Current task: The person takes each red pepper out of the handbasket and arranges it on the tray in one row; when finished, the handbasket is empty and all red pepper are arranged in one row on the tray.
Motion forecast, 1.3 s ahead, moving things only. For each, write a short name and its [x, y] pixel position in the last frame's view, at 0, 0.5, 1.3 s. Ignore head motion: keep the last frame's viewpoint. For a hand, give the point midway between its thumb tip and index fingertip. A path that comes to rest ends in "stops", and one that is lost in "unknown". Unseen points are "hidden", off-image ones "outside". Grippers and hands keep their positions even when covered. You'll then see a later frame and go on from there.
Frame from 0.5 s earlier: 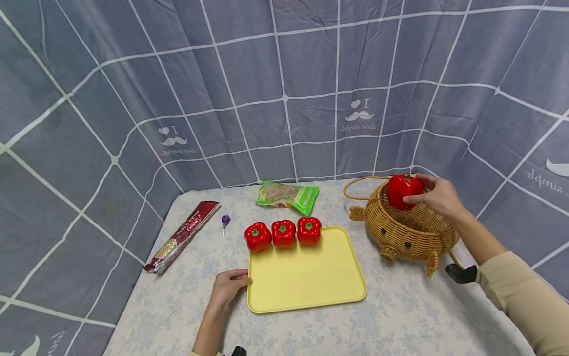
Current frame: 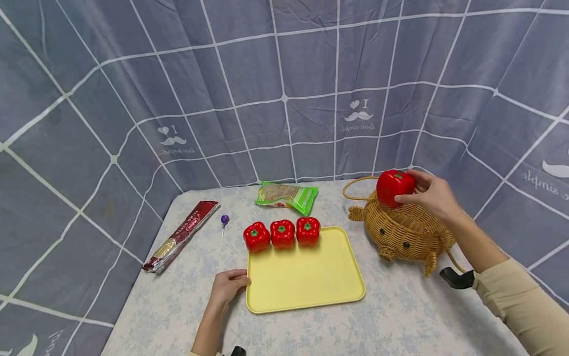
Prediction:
red bell pepper: [395, 189] [360, 205] [339, 224]
right hand: [397, 184] [363, 201] [340, 224]

